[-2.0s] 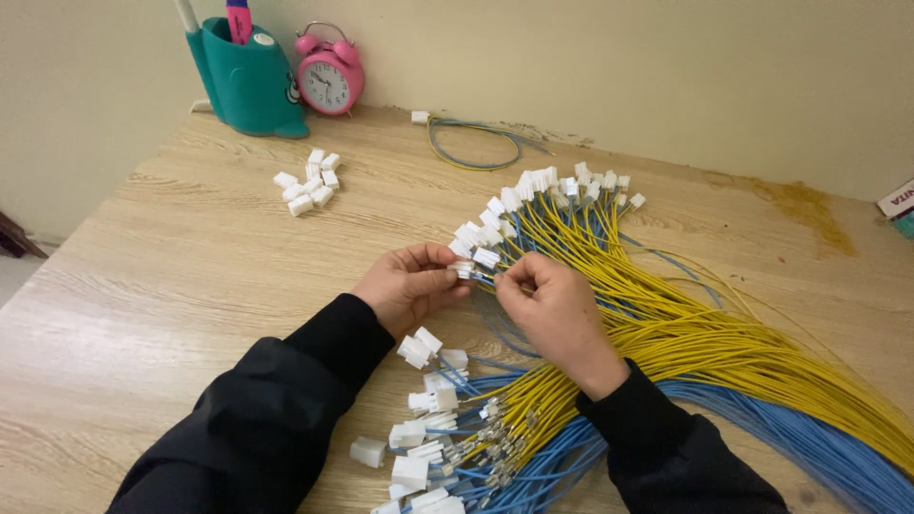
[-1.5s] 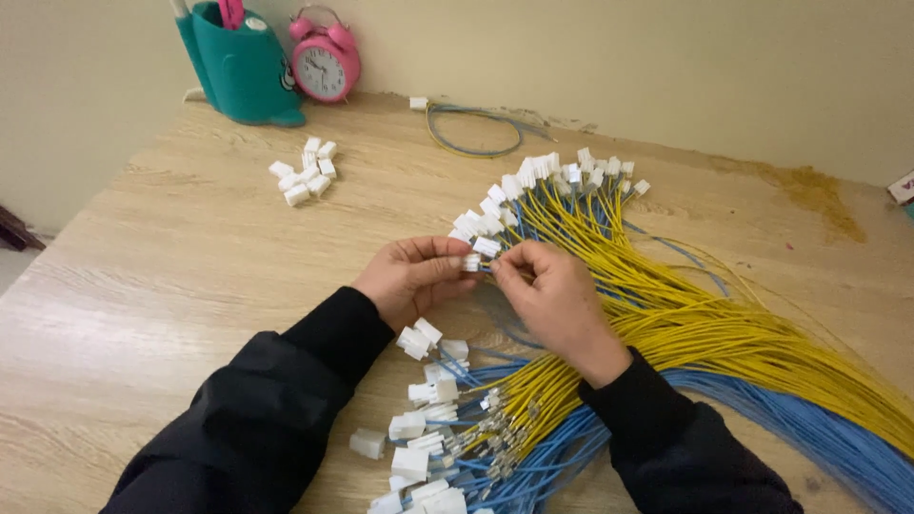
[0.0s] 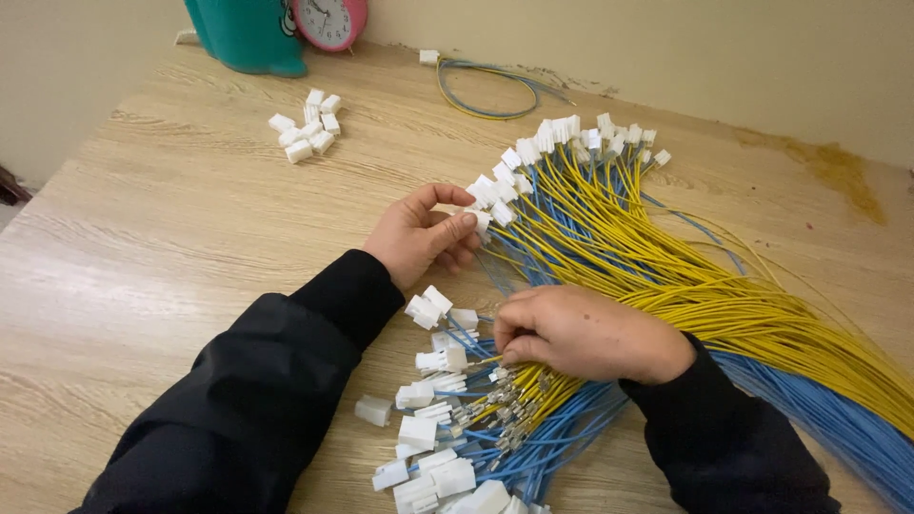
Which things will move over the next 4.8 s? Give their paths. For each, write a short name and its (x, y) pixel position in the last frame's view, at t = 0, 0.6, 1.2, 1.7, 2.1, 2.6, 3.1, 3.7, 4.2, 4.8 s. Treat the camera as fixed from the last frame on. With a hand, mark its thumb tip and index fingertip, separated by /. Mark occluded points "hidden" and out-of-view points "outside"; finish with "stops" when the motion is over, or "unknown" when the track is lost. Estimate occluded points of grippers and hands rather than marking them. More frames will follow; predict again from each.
white connector with blue wires: hidden hidden (497, 238) (484, 234) (483, 242) (479, 242) (479, 240) (477, 241) (479, 243) (485, 250)
yellow wire with metal terminal: (494, 358) (498, 289) (519, 251) (528, 220) (517, 235) (519, 245) (518, 250) (512, 255) (503, 251) (504, 254)
left hand: (473, 219)/(472, 202) (474, 238)/(484, 226) (483, 233)/(491, 224) (475, 233)/(488, 223) (481, 249)/(488, 230) (477, 244)/(473, 224) (477, 253)/(470, 222) (477, 253)/(468, 223) (484, 254)/(483, 226) (488, 264)/(492, 231)
right hand: (499, 356)/(509, 351) (492, 319)/(509, 312) (524, 255)/(525, 264) (537, 227)/(530, 242) (530, 240)/(522, 250) (532, 243)/(526, 252) (532, 252)/(529, 263) (525, 256)/(522, 264) (511, 256)/(508, 259) (511, 258)/(505, 261)

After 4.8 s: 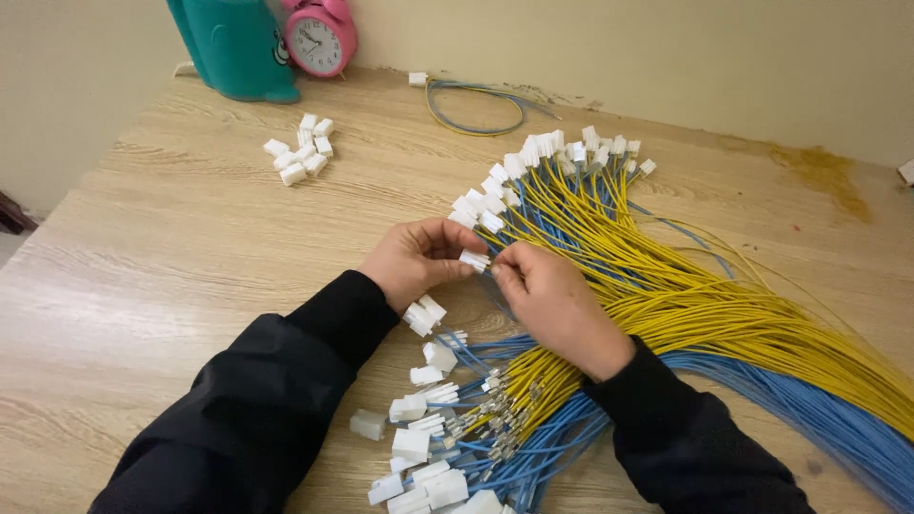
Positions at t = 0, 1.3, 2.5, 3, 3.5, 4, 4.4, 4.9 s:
left hand: (478, 274)/(481, 242) (420, 365)/(450, 265) (477, 224)/(479, 212) (478, 223)/(481, 215) (485, 237)/(486, 223) (487, 220)/(490, 218) (488, 224)/(490, 216) (484, 227)/(490, 217)
right hand: (499, 268)/(494, 271) (483, 325)/(497, 315) (514, 237)/(513, 233) (523, 296)/(513, 303) (511, 299)/(512, 301) (514, 309)/(527, 309) (507, 316)/(515, 312) (508, 311)/(517, 310)

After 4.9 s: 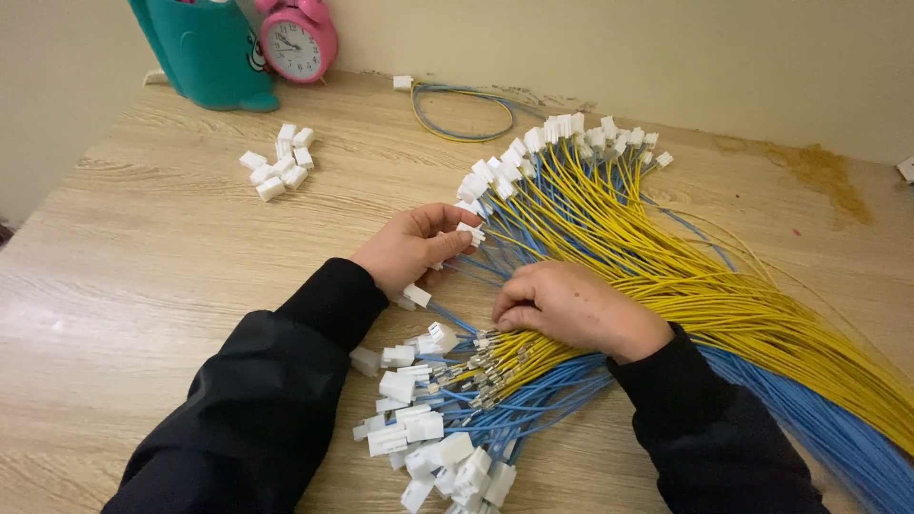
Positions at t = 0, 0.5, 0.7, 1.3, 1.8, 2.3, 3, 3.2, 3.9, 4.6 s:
white connector with blue wires: (471, 234) (470, 234) (470, 232) (471, 231) (469, 234) (469, 233) (469, 233) (469, 234) (476, 237) (491, 204)
yellow wire with metal terminal: (496, 330) (492, 294) (500, 243) (508, 237) (507, 240) (505, 242) (503, 242) (503, 242) (497, 241) (513, 218)
right hand: (497, 324)/(506, 323) (498, 293)/(499, 300) (508, 242)/(499, 251) (522, 239)/(513, 247) (516, 244)/(515, 247) (514, 247)/(512, 251) (515, 248)/(510, 253) (513, 246)/(508, 252) (502, 243)/(501, 251) (522, 224)/(513, 213)

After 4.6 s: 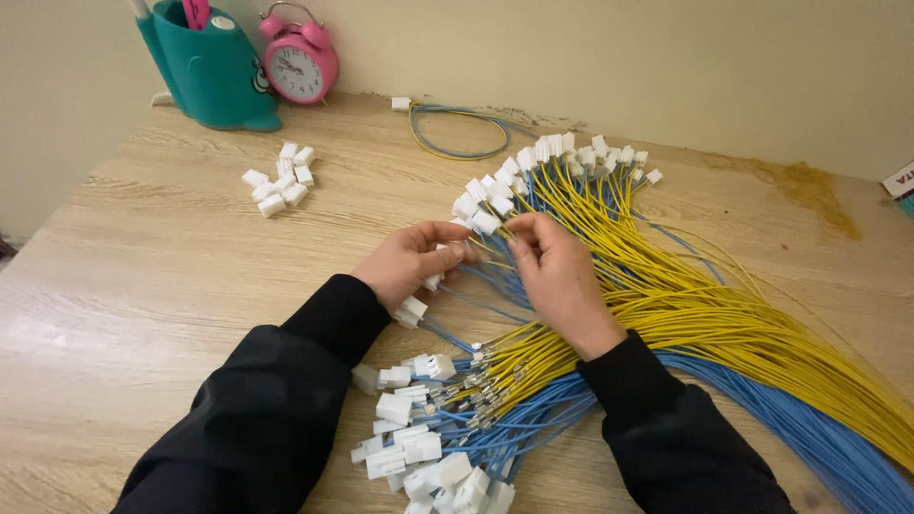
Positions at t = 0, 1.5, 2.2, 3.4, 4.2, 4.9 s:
white connector with blue wires: hidden (466, 252) (463, 252) (463, 253) (475, 256) (478, 233)
yellow wire with metal terminal: hidden (498, 345) (495, 262) (489, 264) (485, 263) (499, 246)
left hand: (465, 253)/(469, 238) (468, 247)/(468, 243) (459, 243)/(465, 246) (460, 240)/(468, 250) (471, 248)/(473, 257) (448, 255)/(454, 220)
right hand: (515, 242)/(507, 231) (501, 340)/(506, 338) (508, 262)/(502, 266) (498, 265)/(502, 270) (486, 265)/(488, 267) (509, 252)/(501, 243)

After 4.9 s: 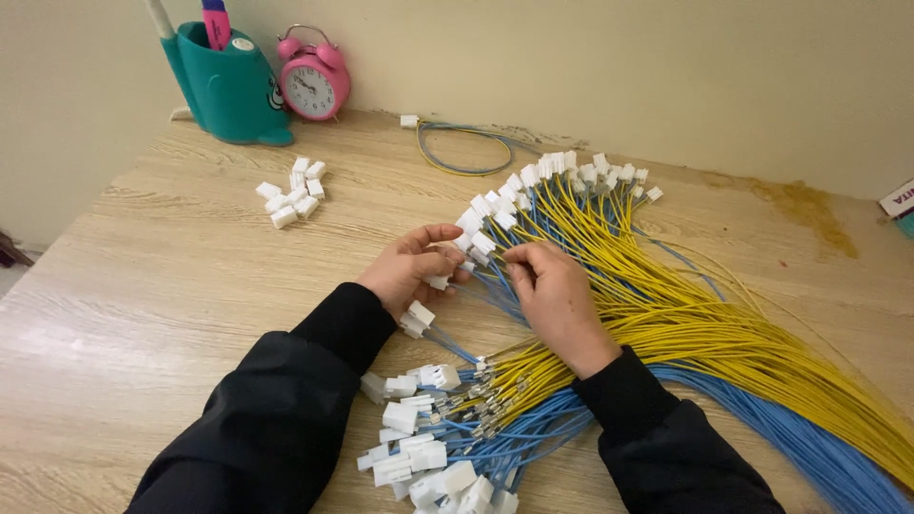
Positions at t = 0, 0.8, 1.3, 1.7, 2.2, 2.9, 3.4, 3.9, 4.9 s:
white connector with blue wires: hidden (451, 264) (465, 258) (464, 256) (462, 251) (459, 257) (473, 260) (475, 262) (481, 273)
yellow wire with metal terminal: hidden hidden hidden hidden (497, 350) (509, 270) (503, 274) stops
left hand: (454, 267)/(460, 232) (448, 272)/(465, 232) (457, 235)/(463, 243) (460, 243)/(459, 242) (461, 242)/(461, 239) (459, 258)/(465, 244) (468, 262)/(473, 249) (472, 262)/(476, 252) (483, 278)/(484, 265)
right hand: (512, 264)/(505, 256) (486, 280)/(485, 276) (490, 279)/(496, 280) (501, 278)/(500, 273) (499, 342)/(505, 341) (521, 276)/(514, 271) (513, 273)/(508, 276) (510, 279)/(506, 285) (504, 281)/(501, 287)

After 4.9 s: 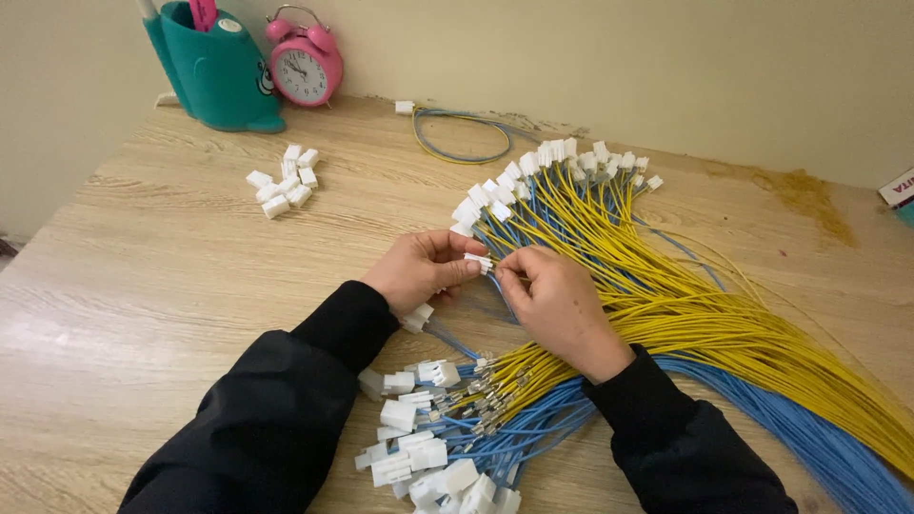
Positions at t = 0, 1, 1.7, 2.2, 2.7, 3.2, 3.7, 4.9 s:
white connector with blue wires: (478, 263) (498, 222) stops
white connector with blue wires: hidden (452, 243) (470, 244) (470, 245) (470, 248) (472, 248) (472, 248) (474, 259)
yellow wire with metal terminal: (496, 267) (514, 237) hidden hidden hidden hidden hidden hidden
yellow wire with metal terminal: hidden hidden hidden (525, 347) (503, 307) (495, 266) (494, 265) (487, 264)
left hand: (480, 268)/(482, 255) (450, 243)/(456, 211) (465, 241)/(465, 233) (467, 242)/(466, 234) (466, 245)/(466, 235) (465, 246)/(466, 237) (464, 241)/(465, 241) (473, 255)/(470, 249)
right hand: (502, 272)/(499, 278) (525, 247)/(514, 238) (498, 282)/(492, 281) (528, 337)/(538, 339) (512, 307)/(511, 313) (508, 271)/(500, 278) (505, 268)/(503, 277) (492, 269)/(494, 278)

